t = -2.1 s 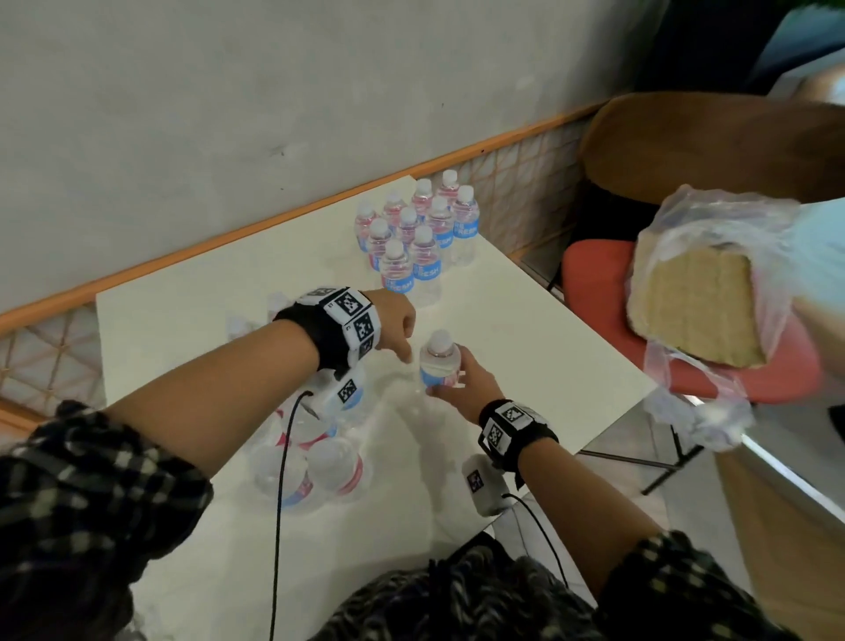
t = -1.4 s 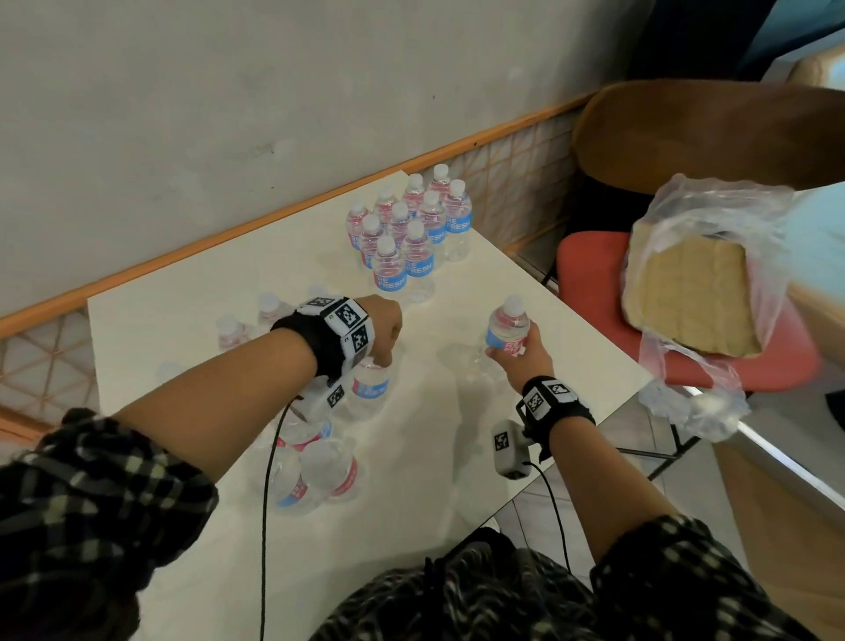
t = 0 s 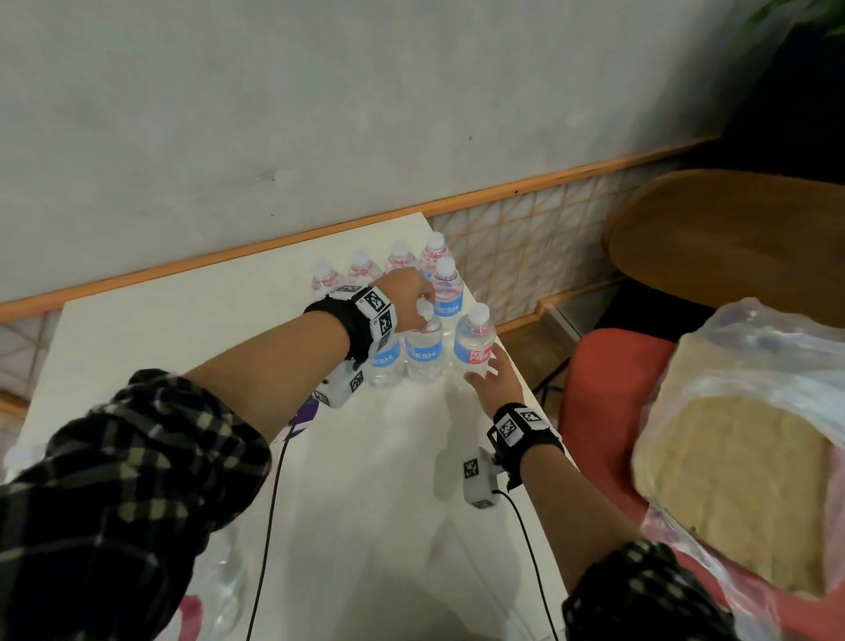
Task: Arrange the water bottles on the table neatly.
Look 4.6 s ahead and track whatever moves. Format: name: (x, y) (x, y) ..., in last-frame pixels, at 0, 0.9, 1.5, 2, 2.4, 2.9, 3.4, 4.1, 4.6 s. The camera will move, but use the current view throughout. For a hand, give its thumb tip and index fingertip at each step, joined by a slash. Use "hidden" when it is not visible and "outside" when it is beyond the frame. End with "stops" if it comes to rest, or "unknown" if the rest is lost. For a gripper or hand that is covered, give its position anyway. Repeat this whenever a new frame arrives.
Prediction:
small clear water bottle: (474, 340) (463, 337) (459, 333) (454, 324) stops
small clear water bottle: (205, 601) (205, 601) (205, 601) (205, 601) (205, 601) (205, 601) (205, 601) (320, 538) (385, 494)
small clear water bottle: hidden hidden hidden hidden hidden hidden (166, 460) (166, 460) (187, 486)
left hand: (424, 320)/(429, 302) (415, 314)/(407, 311) (415, 314)/(407, 310) (413, 313)/(405, 310) (418, 315)/(417, 294) (374, 361)/(374, 343) outside/(183, 587) (266, 538)/(279, 484) (202, 457)/(211, 436)
right hand: (465, 376)/(489, 345) (446, 364)/(475, 332) (460, 366)/(475, 350) (454, 356)/(470, 341) (453, 359)/(470, 341) (463, 413)/(480, 388) (345, 511)/(352, 485) (282, 572)/(330, 508) (356, 519)/(392, 473)

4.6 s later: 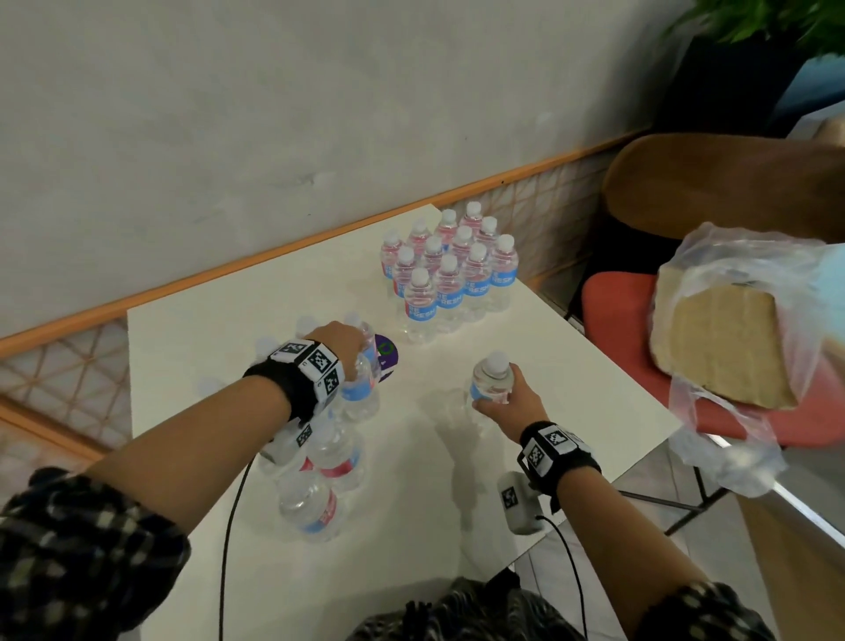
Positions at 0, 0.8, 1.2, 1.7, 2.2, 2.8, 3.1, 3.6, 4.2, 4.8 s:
small clear water bottle: (491, 385) (504, 322) (484, 322) (475, 322) (473, 325) (475, 323) (474, 322) (471, 312) stops
small clear water bottle: (357, 385) (460, 324) (446, 325) (438, 325) (441, 324) (442, 323) (442, 322) (449, 318) (445, 319) (442, 321)
left hand: (354, 369)/(352, 358) (455, 311)/(454, 299) (451, 310)/(430, 297) (447, 347)/(391, 294) (458, 348)/(399, 295) (459, 346)/(399, 293) (459, 345)/(400, 292) (431, 321)/(407, 275) (443, 307)/(438, 290) (447, 316)/(421, 297)
right hand: (476, 402)/(493, 369) (494, 350)/(510, 321) (475, 346)/(488, 319) (469, 350)/(485, 324) (472, 352)/(479, 329) (472, 352)/(479, 328) (471, 352)/(480, 328) (469, 341)/(479, 320) (465, 339)/(475, 316) (459, 333)/(481, 309)

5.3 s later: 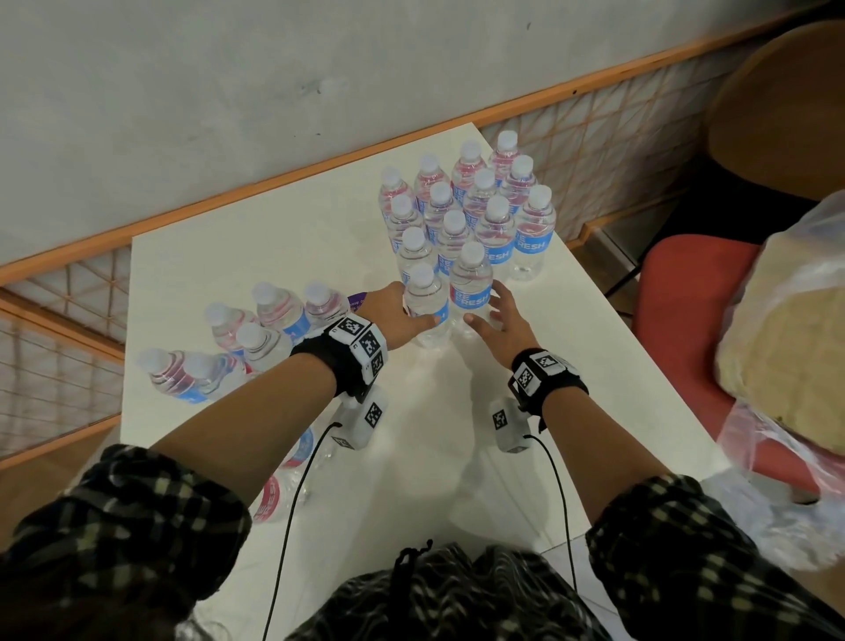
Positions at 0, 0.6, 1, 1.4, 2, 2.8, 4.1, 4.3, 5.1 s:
small clear water bottle: (325, 305) (325, 305) (325, 305) (345, 336) (415, 382) (513, 364) (574, 311) (570, 293) (552, 275)
small clear water bottle: (281, 312) (281, 312) (281, 312) (281, 312) (281, 312) (317, 338) (528, 315) (529, 300) (515, 283)
left hand: (438, 313)/(413, 294) (435, 313)/(416, 302) (435, 312)/(413, 299) (353, 292)/(353, 269) (422, 358)/(387, 359) (313, 312)/(309, 309) (545, 285)/(534, 282) (543, 271)/(529, 271) (521, 260)/(519, 246)
right hand: (467, 313)/(492, 281) (461, 315)/(488, 287) (461, 314)/(489, 287) (461, 319)/(490, 289) (416, 414)/(436, 353) (489, 390)/(524, 351) (549, 341)/(584, 308) (545, 324)/(573, 295) (547, 311)/(565, 285)

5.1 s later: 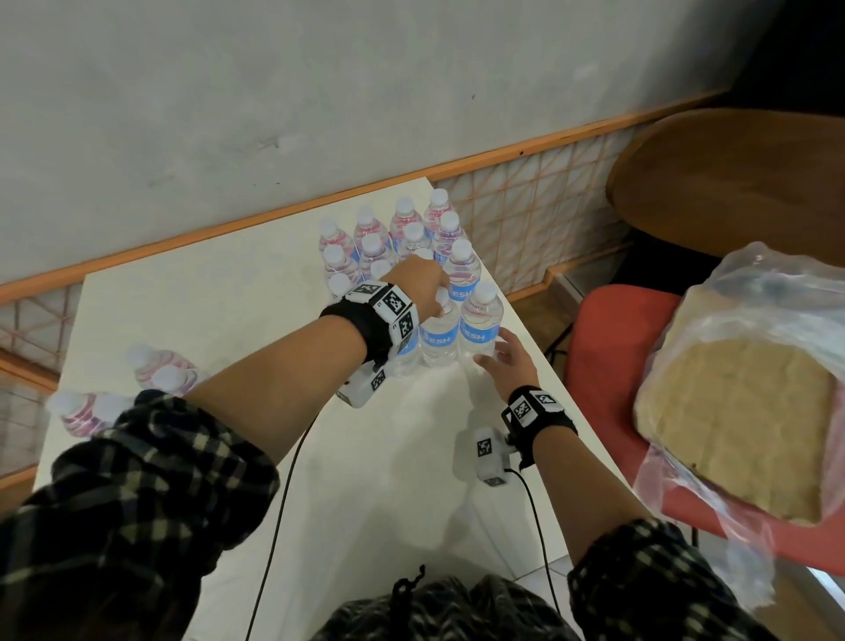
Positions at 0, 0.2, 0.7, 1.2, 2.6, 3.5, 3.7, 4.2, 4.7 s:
left hand: (439, 308)/(440, 295) (441, 304)/(443, 283) (441, 300)/(442, 280) (440, 302)/(443, 274) (330, 286)/(346, 306) (328, 284)/(347, 305) (322, 290)/(344, 306) (454, 304)/(451, 269) (430, 296)/(446, 283)
right hand: (476, 355)/(496, 330) (474, 349)/(494, 325) (472, 344)/(491, 319) (472, 344)/(492, 319) (470, 338)/(489, 313) (436, 350)/(457, 350) (435, 348)/(457, 350) (446, 367)/(457, 351) (448, 372)/(456, 350)

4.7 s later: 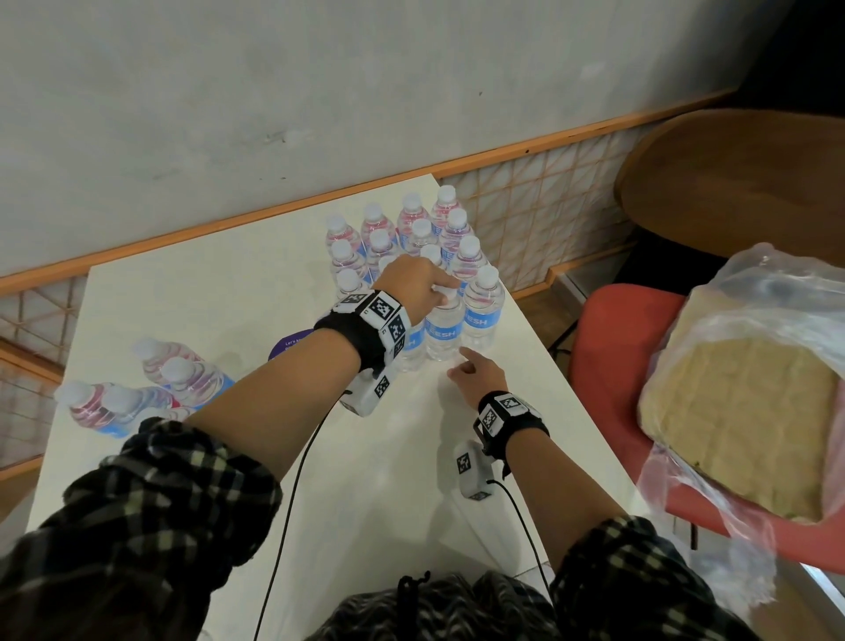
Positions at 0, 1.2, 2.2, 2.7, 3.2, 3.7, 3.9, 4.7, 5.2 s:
small clear water bottle: hidden (158, 498) (295, 473) (348, 453) (381, 424) (419, 388) (430, 384) (428, 384) (423, 382)
small clear water bottle: (197, 382) hidden (176, 410) (208, 415) (276, 418) (365, 393) (375, 390) (372, 386) (375, 380)
left hand: (438, 292)/(454, 279) (191, 488)/(200, 450) (198, 388)/(209, 347) (206, 383)/(229, 371) (275, 389)/(298, 379) (367, 357)/(386, 353) (375, 358)/(393, 347) (386, 390)/(362, 353) (384, 411)/(363, 381)
right hand: (454, 368)/(461, 347) (420, 461)/(433, 444) (298, 452)/(324, 427) (350, 430)/(377, 410) (371, 408)/(393, 384) (391, 385)/(418, 351) (409, 416)/(447, 359) (402, 418)/(446, 388) (404, 416)/(442, 380)

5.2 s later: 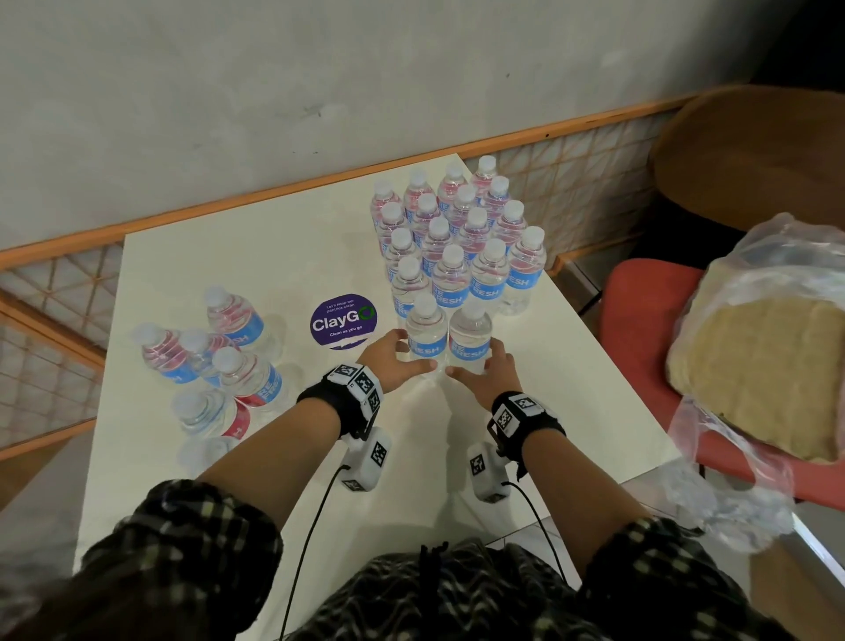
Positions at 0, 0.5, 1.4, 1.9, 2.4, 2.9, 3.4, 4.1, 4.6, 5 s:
small clear water bottle: (469, 337) (466, 329) (461, 320) stops
small clear water bottle: (248, 377) (248, 377) (248, 377) (248, 377) (248, 377) (248, 377) (248, 377) (248, 377) (258, 378) (367, 408)
left hand: (435, 362)/(409, 338) (428, 354)/(405, 337) (435, 351)/(388, 322) (439, 351)/(409, 317) (426, 365)/(401, 319) (386, 277)/(409, 291) (386, 286)/(418, 300) (351, 305)/(342, 290) (240, 358)/(262, 345) (366, 381)/(373, 369)
right hand: (449, 370)/(482, 339) (451, 359)/(480, 330) (454, 352)/(480, 329) (458, 350)/(484, 327) (458, 353)/(482, 327) (462, 352)/(477, 326) (463, 348)/(477, 326) (482, 345)/(495, 328) (500, 353)/(512, 341) (359, 432)/(379, 375)

